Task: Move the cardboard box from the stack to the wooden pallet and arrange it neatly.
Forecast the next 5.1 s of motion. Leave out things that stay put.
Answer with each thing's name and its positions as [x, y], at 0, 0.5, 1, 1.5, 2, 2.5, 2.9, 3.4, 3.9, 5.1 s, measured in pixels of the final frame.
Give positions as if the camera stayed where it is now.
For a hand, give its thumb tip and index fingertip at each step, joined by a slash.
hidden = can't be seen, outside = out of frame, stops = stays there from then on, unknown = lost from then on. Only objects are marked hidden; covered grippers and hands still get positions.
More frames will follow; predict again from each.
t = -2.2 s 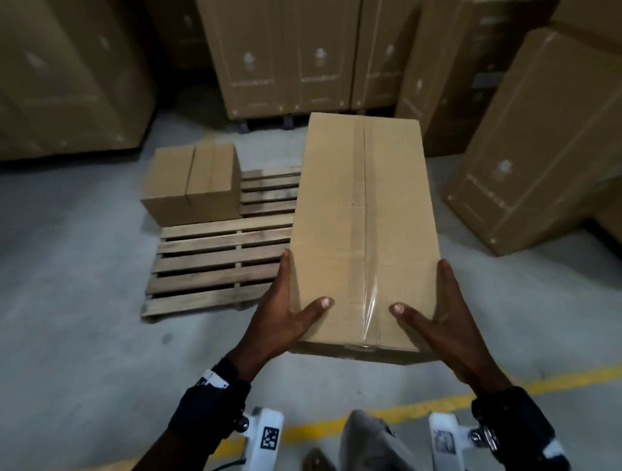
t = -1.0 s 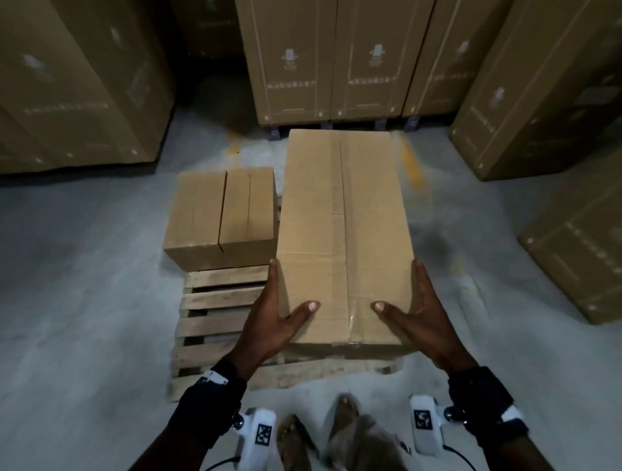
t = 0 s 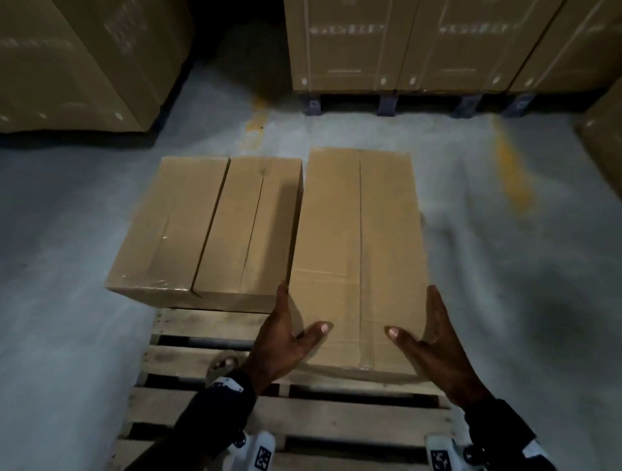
taped brown cardboard box: [361, 257] [339, 236] [335, 230] [335, 228] [333, 231] [333, 231] [333, 231] [333, 231] [333, 231] hidden
left hand: [327, 323]/[281, 278] [318, 281]/[284, 254] [315, 276]/[285, 251] [291, 297]/[284, 265] [289, 298]/[286, 271] [316, 344]/[308, 316] unknown
right hand: [393, 330]/[432, 286] [356, 289]/[383, 258] [353, 279]/[380, 253] [351, 287]/[381, 264] [350, 289]/[379, 266] [379, 362]/[389, 333] outside unknown

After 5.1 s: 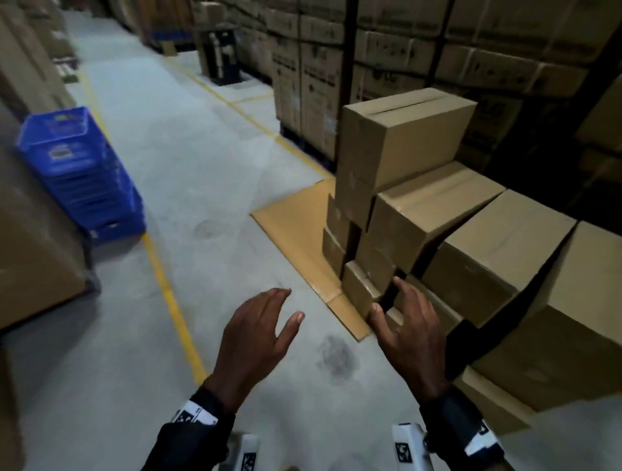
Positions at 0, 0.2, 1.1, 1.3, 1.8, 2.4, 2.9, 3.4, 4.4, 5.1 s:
taped brown cardboard box: [401, 144] [401, 144] [401, 144] [412, 140] [416, 148] [398, 127] [343, 134] [262, 173] outside hidden
left hand: [299, 314]/[289, 297] [320, 245]/[314, 235] [357, 106]/[357, 105] [361, 100]/[363, 96] [366, 108]/[371, 98] [354, 104]/[352, 88] [328, 129]/[305, 117] [277, 191]/[230, 177] outside unknown
right hand: [374, 308]/[391, 282] [381, 242]/[401, 224] [381, 112]/[403, 109] [383, 109]/[409, 108] [384, 112]/[416, 114] [379, 107]/[411, 102] [356, 130]/[380, 115] [302, 177]/[312, 149] outside/[41, 423] unknown

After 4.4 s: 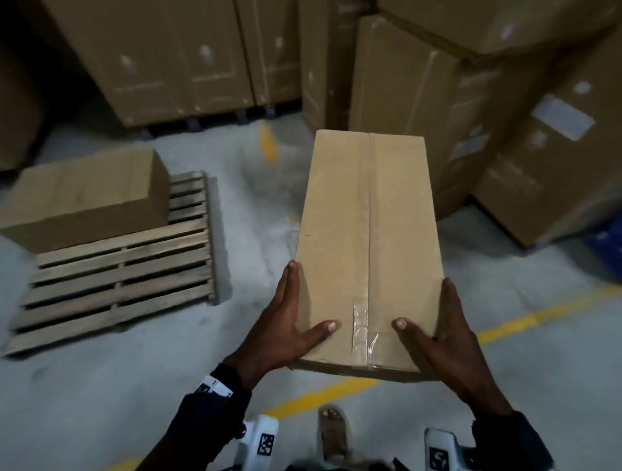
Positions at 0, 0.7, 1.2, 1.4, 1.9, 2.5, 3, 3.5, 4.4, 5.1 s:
taped brown cardboard box: [369, 249] [198, 173] [151, 127] [157, 117] [153, 106] [164, 159] [171, 167] stops
left hand: [338, 324]/[294, 260] [179, 221]/[139, 194] [132, 161]/[105, 144] [138, 141]/[116, 129] [136, 115]/[119, 115] [153, 171]/[142, 167] [161, 183]/[152, 181] [150, 197]/[146, 189] [142, 150]/[141, 150] [123, 129]/[121, 129]
right hand: [401, 323]/[449, 277] [231, 211]/[262, 179] [166, 149]/[203, 129] [173, 139]/[200, 120] [168, 122]/[189, 111] [173, 170]/[189, 161] [180, 180]/[192, 170] [180, 185]/[194, 175] [165, 146]/[172, 143] [147, 125]/[156, 121]

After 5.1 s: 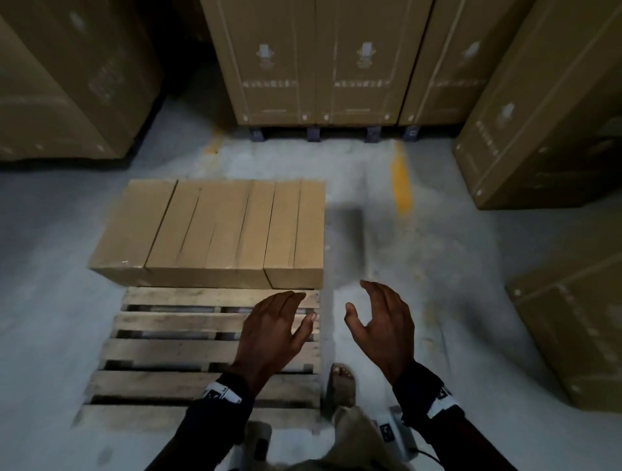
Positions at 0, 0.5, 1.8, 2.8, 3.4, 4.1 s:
left hand: [311, 318]/[301, 301] [256, 451]/[256, 409] unknown
right hand: [351, 307]/[362, 288] [312, 430]/[335, 397] unknown

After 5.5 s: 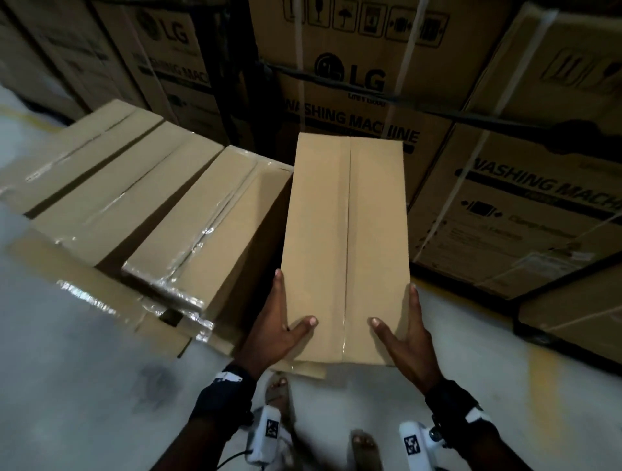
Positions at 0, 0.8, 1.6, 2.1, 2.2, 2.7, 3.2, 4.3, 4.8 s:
taped brown cardboard box: [347, 248] [354, 439] hidden hidden hidden hidden hidden hidden hidden
left hand: [315, 319]/[276, 270] outside unknown
right hand: [375, 320]/[415, 283] outside/[502, 451] unknown

